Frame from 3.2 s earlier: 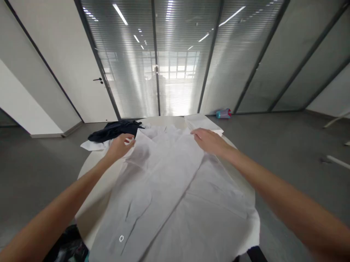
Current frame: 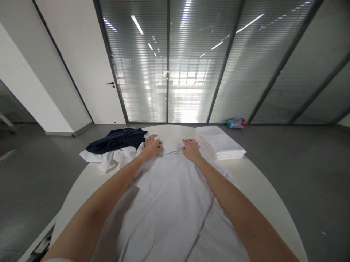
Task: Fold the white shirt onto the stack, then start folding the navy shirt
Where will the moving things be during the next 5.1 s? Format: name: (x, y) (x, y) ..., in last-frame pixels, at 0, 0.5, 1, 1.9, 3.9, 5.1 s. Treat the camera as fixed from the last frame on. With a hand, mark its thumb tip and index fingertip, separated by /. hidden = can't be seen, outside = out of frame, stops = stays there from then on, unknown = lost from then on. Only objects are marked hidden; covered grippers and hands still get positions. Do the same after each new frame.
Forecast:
white long-sleeved shirt: (170, 204) (171, 203) (168, 190) (172, 199) (173, 210) (156, 195)
left hand: (160, 146)/(161, 144) (156, 140)/(159, 139) (155, 130)/(158, 126) (156, 234)/(169, 200) unknown
right hand: (184, 146)/(181, 140) (187, 140)/(187, 139) (181, 134)/(182, 129) (189, 165)/(187, 157) outside (180, 138)/(185, 138)

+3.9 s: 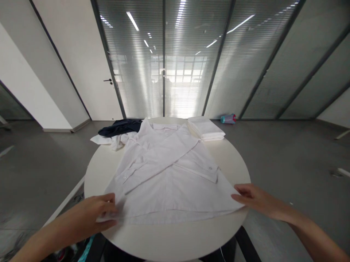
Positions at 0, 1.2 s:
white long-sleeved shirt: (168, 171) (156, 165)
right hand: (230, 194)/(236, 202) (175, 126)/(179, 126)

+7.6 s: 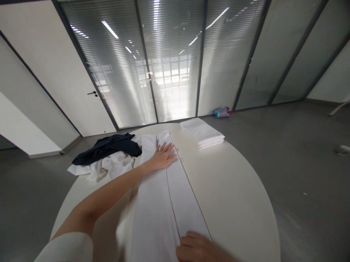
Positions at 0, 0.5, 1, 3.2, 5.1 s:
white long-sleeved shirt: (163, 191) (162, 190) (162, 190) (166, 184) (165, 187)
left hand: (175, 156)/(175, 146) (165, 138)/(163, 133) (161, 134)/(161, 132) (156, 133)/(154, 130) (157, 137)/(158, 135)

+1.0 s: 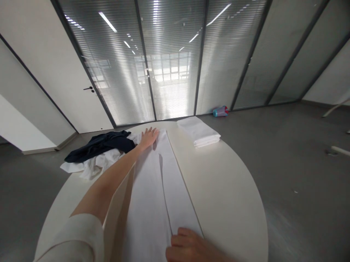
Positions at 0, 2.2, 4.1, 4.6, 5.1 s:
white long-sleeved shirt: (157, 188) (161, 182) (161, 185) stops
right hand: outside (137, 258)/(127, 255) unknown

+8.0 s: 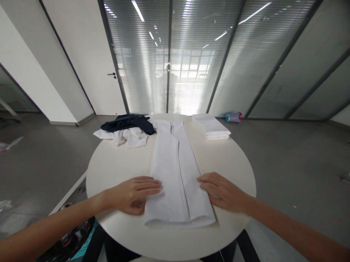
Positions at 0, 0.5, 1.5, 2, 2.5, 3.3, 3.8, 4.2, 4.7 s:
white long-sleeved shirt: (175, 173) (175, 154) (173, 151) (173, 149) (175, 154) (175, 156) (175, 157) (177, 160) (175, 163)
left hand: (145, 205)/(162, 189) (157, 159)/(154, 172) (162, 155)/(164, 148) (173, 167)/(172, 153) (179, 162)/(178, 149) (186, 171)/(188, 156) (185, 171)/(188, 155) (180, 151)/(183, 145) (161, 130)/(158, 131)
right hand: (208, 192)/(199, 189) (199, 167)/(196, 170) (187, 157)/(185, 150) (176, 171)/(179, 155) (177, 156)/(174, 146) (164, 115)/(156, 124) (162, 122)/(157, 130) (176, 120)/(174, 123) (182, 136)/(187, 135)

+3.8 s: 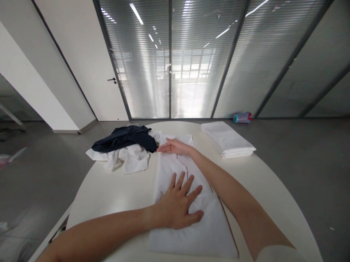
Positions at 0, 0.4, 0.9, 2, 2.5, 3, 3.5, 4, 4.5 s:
white long-sleeved shirt: (186, 189) (188, 192) (185, 191) (185, 187) (185, 195) (186, 194) (186, 194) (187, 197) (188, 199)
left hand: (202, 215)/(203, 187) (192, 183)/(194, 170) (164, 146)/(161, 147) (167, 147)/(165, 137) (167, 155)/(172, 148) (161, 150)/(162, 153) (173, 160)/(167, 146) (178, 165)/(166, 147) (177, 169)/(168, 148)
right hand: (165, 137)/(160, 148) (182, 133)/(180, 136) (191, 153)/(198, 153) (191, 147)/(194, 142) (199, 155)/(193, 154) (201, 157)/(203, 152) (201, 161)/(199, 150) (201, 166)/(200, 150) (204, 168)/(199, 158)

